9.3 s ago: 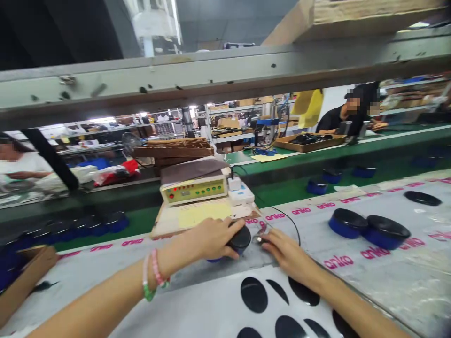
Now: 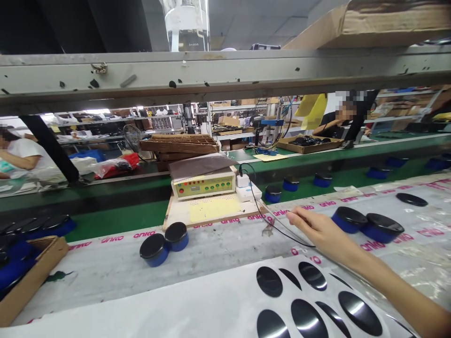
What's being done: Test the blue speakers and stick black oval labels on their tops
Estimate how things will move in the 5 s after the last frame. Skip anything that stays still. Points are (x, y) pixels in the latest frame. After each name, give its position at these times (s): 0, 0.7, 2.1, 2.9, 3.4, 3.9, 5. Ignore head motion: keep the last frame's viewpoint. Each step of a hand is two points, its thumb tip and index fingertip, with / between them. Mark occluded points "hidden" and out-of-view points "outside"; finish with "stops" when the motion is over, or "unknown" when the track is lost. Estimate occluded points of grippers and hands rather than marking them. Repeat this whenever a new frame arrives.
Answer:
black test cable with plug: (283, 233) (282, 228) (244, 232) (249, 235) (263, 229) (272, 219) (251, 217)
blue speaker with black top: (273, 194) (269, 195) (195, 281) (228, 301) (228, 274) (214, 223) hidden
blue speaker with black top: (290, 184) (290, 184) (290, 184) (290, 184) (290, 184) (271, 185) (212, 254)
right hand: (286, 214)/(298, 229) (273, 189)/(276, 191) (232, 273)/(244, 300) (257, 296)/(249, 315) (256, 292)/(253, 305) (271, 179)/(275, 178) (249, 255)/(265, 276)

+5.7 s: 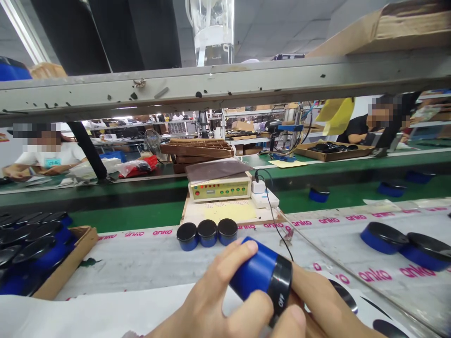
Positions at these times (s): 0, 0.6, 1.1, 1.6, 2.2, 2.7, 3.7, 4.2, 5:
black test cable with plug: (280, 235) (289, 233) (296, 232) (307, 223) (301, 231) (296, 236) (295, 239) (269, 205) (256, 210)
blue speaker with black top: (187, 236) (187, 236) (187, 236) (187, 236) (187, 236) (187, 236) (187, 236) (186, 235) (177, 240)
blue speaker with black top: (262, 274) (266, 275) (245, 214) (246, 221) (247, 228) stops
blue speaker with black top: (384, 238) (384, 238) (384, 238) (349, 221) (272, 262) (264, 272) (219, 250) (213, 254) (213, 254)
left hand: (273, 300)/(282, 307) (265, 294)/(304, 320) (254, 236)/(260, 206) (282, 222)/(281, 214) (275, 255)/(277, 235) (292, 317)/(258, 241) (223, 273)/(227, 236) (192, 245)/(186, 220) (182, 249)/(174, 229)

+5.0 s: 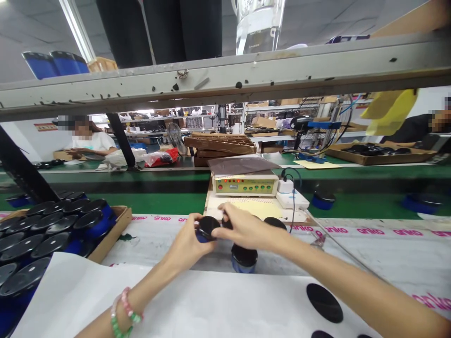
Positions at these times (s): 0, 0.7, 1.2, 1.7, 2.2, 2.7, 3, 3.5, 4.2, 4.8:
black test cable with plug: (293, 208) (322, 238) (317, 208) (338, 233) (313, 223) (316, 231) (347, 240) (310, 207) (295, 203) (312, 239)
blue speaker with black top: (206, 228) (178, 229) stops
blue speaker with black top: (233, 223) (233, 223) (233, 223) (233, 223) (233, 223) (233, 223) (233, 223) (233, 223) (226, 216) (206, 232)
blue speaker with black top: (323, 199) (322, 197) (305, 245) (289, 262) (313, 271) (311, 275) (269, 227) (279, 257) stops
blue speaker with black top: (421, 202) (421, 202) (421, 202) (421, 202) (421, 202) (421, 202) (421, 202) (421, 202) (421, 202) (396, 207)
left hand: (210, 237)/(202, 218) (244, 255)/(257, 239) (294, 219)/(307, 223) (289, 247)/(286, 238) (334, 310)/(328, 256) (330, 311)/(325, 274) (282, 257)/(280, 221) (231, 229)/(238, 207) (235, 229)/(229, 208) (211, 237)/(208, 219)
right hand: (219, 227)/(227, 218) (323, 194)/(326, 192) (337, 240)/(346, 256) (337, 278)/(368, 324) (323, 276)/(316, 285) (332, 296)/(331, 308) (357, 283)/(363, 300) (275, 229)/(279, 228) (233, 222)/(238, 216) (332, 190)/(341, 188)

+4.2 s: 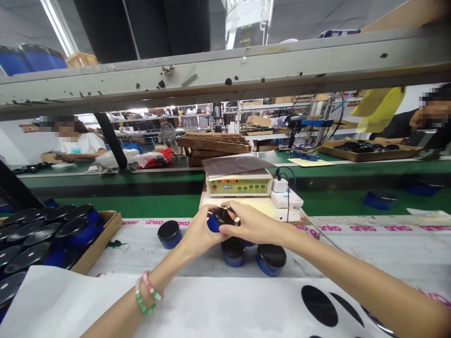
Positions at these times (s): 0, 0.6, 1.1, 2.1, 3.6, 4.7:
black test cable with plug: (288, 205) (306, 239) (364, 243) (364, 253) (341, 215) (359, 225)
blue speaker with black top: (218, 220) (199, 237) (188, 238) stops
blue speaker with black top: (381, 199) (393, 206) (375, 218) (279, 262) (307, 238) (317, 248)
blue speaker with black top: hidden (447, 189) (447, 189) (447, 189) (447, 189) (276, 240)
left hand: (228, 233)/(222, 211) (204, 242)/(200, 223) (237, 233)/(239, 221) (287, 272)/(255, 223) (323, 264)/(319, 233) (294, 224)/(278, 220)
right hand: (225, 226)/(231, 220) (325, 189)/(334, 187) (371, 220)/(374, 211) (321, 283)/(330, 318) (378, 179)/(383, 178) (354, 276)/(368, 304)

